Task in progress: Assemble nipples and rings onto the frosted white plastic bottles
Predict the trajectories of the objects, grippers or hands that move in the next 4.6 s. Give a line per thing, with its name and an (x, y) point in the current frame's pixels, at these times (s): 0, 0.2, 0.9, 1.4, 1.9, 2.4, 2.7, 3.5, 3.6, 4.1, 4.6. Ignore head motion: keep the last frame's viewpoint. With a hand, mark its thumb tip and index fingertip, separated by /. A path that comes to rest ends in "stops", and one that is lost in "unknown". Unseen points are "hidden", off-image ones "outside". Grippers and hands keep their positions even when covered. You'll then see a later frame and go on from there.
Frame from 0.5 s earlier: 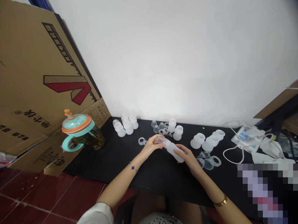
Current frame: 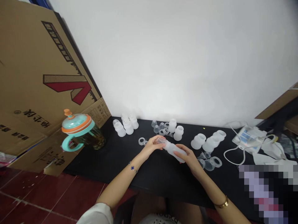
clear plastic bottle cap: (161, 141) (162, 142) (162, 142) (162, 144) (160, 148) stops
left hand: (166, 144)/(166, 139) (167, 147)/(166, 141) (168, 148)/(166, 141) (167, 150)/(167, 143) (168, 158)/(170, 147) stops
right hand: (175, 151)/(174, 147) (174, 152)/(174, 147) (174, 152)/(174, 147) (174, 153)/(174, 148) (172, 157)/(173, 149) stops

